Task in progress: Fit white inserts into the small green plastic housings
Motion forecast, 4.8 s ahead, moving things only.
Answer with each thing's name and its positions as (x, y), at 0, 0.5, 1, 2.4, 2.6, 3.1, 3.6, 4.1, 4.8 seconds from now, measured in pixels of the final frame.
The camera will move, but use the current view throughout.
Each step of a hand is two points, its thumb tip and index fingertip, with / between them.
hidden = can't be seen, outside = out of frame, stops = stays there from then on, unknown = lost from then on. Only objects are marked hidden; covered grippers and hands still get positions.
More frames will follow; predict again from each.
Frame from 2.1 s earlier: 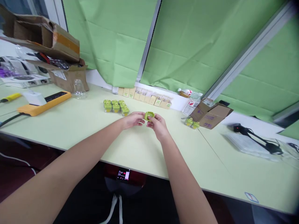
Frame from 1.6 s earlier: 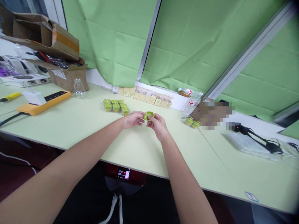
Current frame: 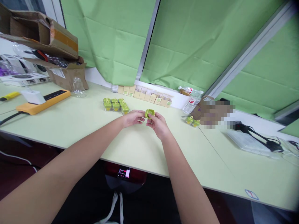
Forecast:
green plastic housing: (149, 114) (154, 112) (148, 116) (141, 113) (141, 114) stops
white plastic insert: hidden hidden hidden (152, 114) (151, 114) (148, 115) (146, 115) stops
left hand: (147, 116)/(148, 115) (144, 109)/(145, 109) (150, 122)/(154, 113) (145, 117)/(144, 111) (145, 117)/(144, 111) stops

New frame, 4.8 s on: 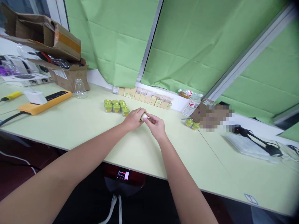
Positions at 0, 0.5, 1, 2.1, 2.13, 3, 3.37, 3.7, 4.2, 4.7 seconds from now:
green plastic housing: (142, 118) hidden hidden hidden hidden (141, 116) (142, 117) (143, 116) (149, 116) (152, 116)
left hand: (143, 119)/(146, 114) (142, 120)/(147, 114) (143, 120)/(146, 115) (144, 120)/(147, 113) (144, 120)/(147, 113) (146, 118)/(146, 112) (149, 120)/(149, 114) (148, 120)/(150, 113) (152, 120)/(151, 111) (154, 119)/(150, 107)
right hand: (144, 119)/(145, 114) (143, 120)/(145, 115) (143, 120)/(145, 115) (143, 119)/(145, 113) (143, 119)/(146, 113) (145, 117)/(147, 115) (149, 115)/(147, 115) (147, 115)/(148, 115) (152, 112)/(146, 117) (157, 114)/(155, 117)

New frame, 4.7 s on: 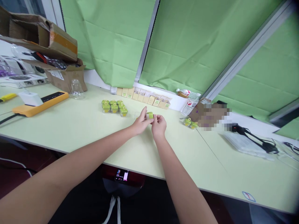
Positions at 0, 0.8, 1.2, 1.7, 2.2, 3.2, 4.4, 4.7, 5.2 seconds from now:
left hand: (153, 119)/(148, 107) (142, 109)/(145, 113) (140, 109)/(144, 112) (141, 109)/(144, 113) (140, 110)/(143, 114) (142, 110)/(145, 114) stops

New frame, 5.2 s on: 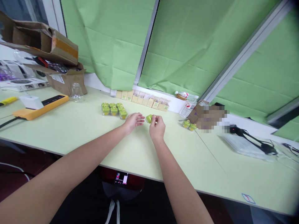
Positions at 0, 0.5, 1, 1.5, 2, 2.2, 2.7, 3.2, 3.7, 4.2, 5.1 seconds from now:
green plastic housing: (149, 119) (149, 118) (147, 118) (150, 118) (151, 118) (151, 118) (149, 118) (146, 121) (144, 125) (143, 125) (142, 124)
small clear plastic cup base: hidden hidden hidden hidden (137, 120) (137, 120) (138, 120) (145, 128) (144, 130) (143, 130) (133, 128)
left hand: (140, 114)/(143, 116) (141, 114)/(143, 116) (149, 121)/(148, 118) (147, 118)/(145, 117) (137, 110)/(137, 110) (136, 115)/(136, 108) (140, 125)/(141, 122) (145, 132)/(146, 123) (146, 133)/(146, 126) (147, 128)/(147, 125) (145, 127)/(147, 124)
right hand: (154, 117)/(153, 118) (155, 116)/(153, 117) (151, 116)/(150, 117) (155, 116)/(153, 116) (156, 116)/(155, 116) (156, 116)/(154, 116) (154, 117)/(152, 117) (149, 119)/(147, 119) (147, 123)/(144, 124) stops

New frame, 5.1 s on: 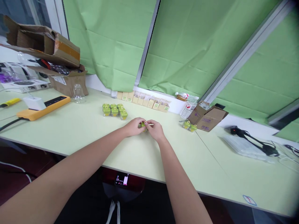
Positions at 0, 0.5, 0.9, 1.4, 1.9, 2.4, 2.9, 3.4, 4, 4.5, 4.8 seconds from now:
green plastic housing: (143, 124) (129, 122) (116, 115) stops
small clear plastic cup base: (134, 128) (128, 127) (116, 119) stops
green plastic housing: (186, 125) (186, 125) (186, 125) (186, 125) (186, 125) (185, 122) (186, 123) (169, 127) (146, 121) (155, 122) (151, 121)
left hand: (146, 128)/(147, 124) (131, 125)/(129, 123) (118, 117)/(117, 114) (120, 115)/(118, 110) (120, 117)/(119, 109) (149, 126)/(153, 126) (148, 125)/(152, 127) (145, 125)/(148, 126) (148, 127)/(152, 115) (147, 126)/(145, 120) (143, 124)/(144, 116)
right hand: (146, 123)/(145, 124) (144, 124)/(144, 125) (145, 125)/(144, 125) (146, 124)/(145, 125) (147, 123)/(146, 125) (181, 122)/(188, 119) (179, 123)/(188, 124) (165, 123)/(167, 126) (150, 115)/(146, 119) (155, 116)/(155, 120) (148, 119)/(150, 121)

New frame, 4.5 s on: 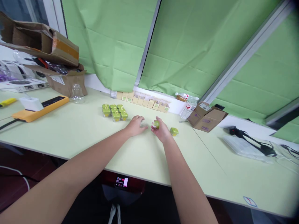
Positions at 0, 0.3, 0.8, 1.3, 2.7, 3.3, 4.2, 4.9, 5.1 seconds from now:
green plastic housing: (156, 124) (152, 122) (150, 121) (151, 119) (150, 121) (148, 119) (150, 117) (148, 120) (148, 122)
white plastic insert: (153, 124) (149, 125) hidden hidden hidden (153, 128) (153, 131) stops
left hand: (147, 127)/(145, 121) (144, 125)/(144, 117) (149, 125)/(153, 120) (150, 124)/(150, 118) (153, 128)/(155, 118) (150, 123)/(149, 116) (150, 121)/(148, 113) (151, 123)/(148, 117) (150, 125)/(148, 119)
right hand: (156, 118)/(155, 121) (149, 120)/(151, 122) (151, 118)/(149, 122) (151, 118)/(148, 120) (152, 122)/(149, 122) (151, 129)/(154, 130) (154, 118)/(155, 118) (151, 120)/(150, 120) (150, 121)/(149, 122)

